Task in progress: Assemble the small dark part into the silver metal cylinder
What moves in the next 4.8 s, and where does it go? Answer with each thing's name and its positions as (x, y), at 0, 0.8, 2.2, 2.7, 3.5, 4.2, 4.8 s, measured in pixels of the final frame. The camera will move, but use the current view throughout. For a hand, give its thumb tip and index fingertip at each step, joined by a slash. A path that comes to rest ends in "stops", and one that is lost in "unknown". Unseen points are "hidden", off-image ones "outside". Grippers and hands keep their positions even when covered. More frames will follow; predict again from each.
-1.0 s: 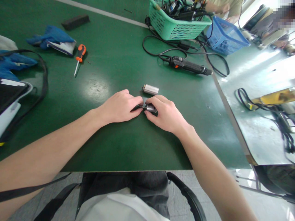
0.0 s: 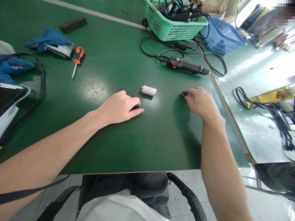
long silver metal cylinder: (148, 91) (148, 91) (147, 105) (147, 106) stops
left hand: (143, 110)/(136, 110) (142, 109)/(136, 110) (140, 105)/(138, 102) (138, 107)/(137, 105) stops
right hand: (188, 97)/(183, 93) (182, 95)/(185, 85) (143, 110)/(140, 102) (144, 110)/(142, 103) stops

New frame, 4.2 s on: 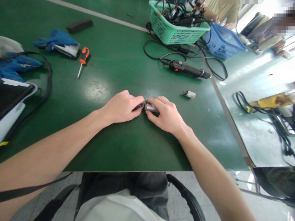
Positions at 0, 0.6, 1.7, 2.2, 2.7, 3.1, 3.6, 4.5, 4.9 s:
short silver motor with dark tip: (190, 95) (190, 95) (190, 95) (190, 95) (190, 95) (186, 92) (177, 95) (152, 102) (154, 103)
long silver metal cylinder: (152, 107) (152, 107) (153, 107) (151, 109) (177, 80) (186, 90) (154, 95) (152, 96) (151, 96)
small thin dark part: (140, 106) (140, 106) (140, 105) (140, 104) (138, 104) (138, 104) (138, 100) hidden hidden
left hand: (142, 107)/(139, 108) (141, 108)/(139, 108) (141, 108)/(140, 107) (144, 107)/(137, 106) (144, 106)/(136, 106) (143, 105)/(137, 107) (137, 101)/(138, 100) (139, 102)/(142, 97) (139, 102)/(142, 96)
right hand: (148, 111)/(144, 105) (149, 111)/(145, 104) (150, 111)/(145, 104) (150, 111)/(142, 106) (176, 80)/(172, 79) (189, 87)/(184, 89) (154, 100)/(148, 95) (153, 106)/(151, 95) (151, 110)/(151, 100)

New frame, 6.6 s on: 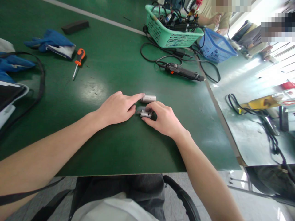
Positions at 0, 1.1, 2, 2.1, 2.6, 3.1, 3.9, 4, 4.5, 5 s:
left hand: (135, 105)/(143, 94) (139, 114)/(134, 115) stops

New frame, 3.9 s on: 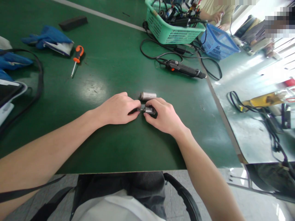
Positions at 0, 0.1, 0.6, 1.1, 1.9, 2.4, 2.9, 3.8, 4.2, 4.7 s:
short silver motor with dark tip: (149, 110) (149, 110) (149, 110) (148, 110) (146, 115) (192, 96) (195, 97) (194, 93) stops
long silver metal cylinder: (148, 96) (148, 96) (148, 96) (148, 96) (148, 96) (148, 96) (148, 96) (145, 107) stops
left hand: (139, 111)/(134, 112) (139, 111)/(135, 112) (139, 111)/(135, 112) (139, 111)/(135, 111) (143, 117)/(135, 111) (141, 113)/(135, 111) (140, 111)/(136, 112) (136, 109)/(136, 106) stops
right hand: (147, 114)/(146, 109) (147, 114)/(146, 109) (147, 114)/(146, 109) (147, 114)/(144, 109) (151, 116)/(142, 115) (193, 98)/(188, 93) (191, 98)/(193, 88) (142, 111)/(139, 105) stops

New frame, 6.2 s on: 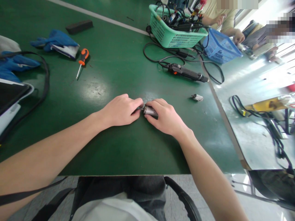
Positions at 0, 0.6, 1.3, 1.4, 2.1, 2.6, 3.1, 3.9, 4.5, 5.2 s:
short silver motor with dark tip: (198, 98) (198, 98) (198, 98) (198, 98) (198, 98) (198, 98) (198, 98) (193, 96) (191, 96) (173, 100)
long silver metal cylinder: (150, 111) (151, 111) (151, 111) (151, 111) (151, 111) (151, 110) (151, 110) (177, 99) (190, 93) (139, 102)
small thin dark part: (139, 109) (139, 108) (140, 108) (140, 108) (140, 108) (140, 109) (139, 108) (137, 109) (137, 109) (136, 101)
left hand: (139, 110)/(139, 109) (139, 110)/(138, 109) (141, 111)/(139, 110) (141, 110)/(139, 110) (141, 111)/(139, 110) (141, 111)/(139, 110) (142, 111)/(137, 109) (143, 110)/(135, 112) (142, 110)/(135, 112) (132, 103)/(134, 102)

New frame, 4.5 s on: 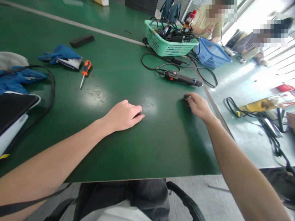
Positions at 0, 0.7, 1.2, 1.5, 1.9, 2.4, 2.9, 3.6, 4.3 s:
short silver motor with dark tip: (188, 100) (171, 105) (149, 112) (151, 115) (151, 119) stops
long silver metal cylinder: (187, 97) (140, 108) (149, 106) stops
small thin dark part: (138, 114) (136, 107) hidden hidden hidden (140, 117) stops
left hand: (143, 116)/(136, 117) (133, 109)/(135, 108) (137, 110)/(140, 104) (138, 111)/(143, 106) (138, 111)/(143, 106) (141, 121)/(140, 119) (142, 120)/(139, 120) stops
right hand: (188, 99)/(184, 97) (143, 107)/(136, 107) (152, 116)/(150, 110) (151, 118)/(147, 113) (151, 123)/(148, 119) (151, 123)/(148, 119) (150, 123)/(148, 119) (147, 124)/(145, 118) (147, 124)/(145, 119)

